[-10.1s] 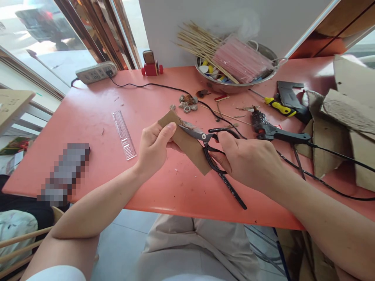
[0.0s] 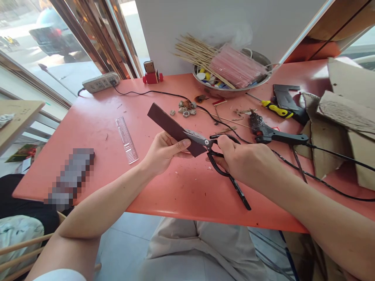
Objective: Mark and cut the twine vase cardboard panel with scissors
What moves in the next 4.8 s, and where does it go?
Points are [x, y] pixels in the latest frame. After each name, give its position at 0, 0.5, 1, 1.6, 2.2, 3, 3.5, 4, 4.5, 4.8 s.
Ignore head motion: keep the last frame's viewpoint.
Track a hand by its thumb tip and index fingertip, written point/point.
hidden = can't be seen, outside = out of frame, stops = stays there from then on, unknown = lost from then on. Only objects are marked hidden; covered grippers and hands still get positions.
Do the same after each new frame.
right hand: [211, 149]/[216, 147] [211, 148]/[216, 145] [212, 148]/[218, 149] [211, 145]/[226, 149] [216, 146]/[224, 148] [214, 143]/[225, 151] [215, 147]/[218, 148] stops

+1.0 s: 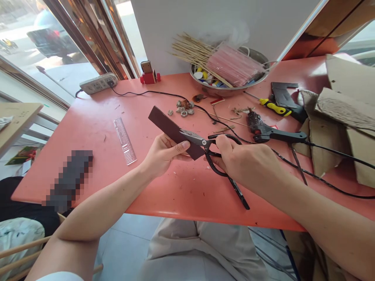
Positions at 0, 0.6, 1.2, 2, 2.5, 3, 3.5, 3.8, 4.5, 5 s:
right hand: [211, 148]/[216, 148] [209, 145]/[224, 148] [214, 146]/[222, 148] [212, 142]/[223, 150] [213, 147]/[217, 147] [214, 147]/[218, 147] [205, 150]/[217, 146] [203, 150]/[216, 146] [205, 150]/[216, 148] [212, 149]/[216, 151]

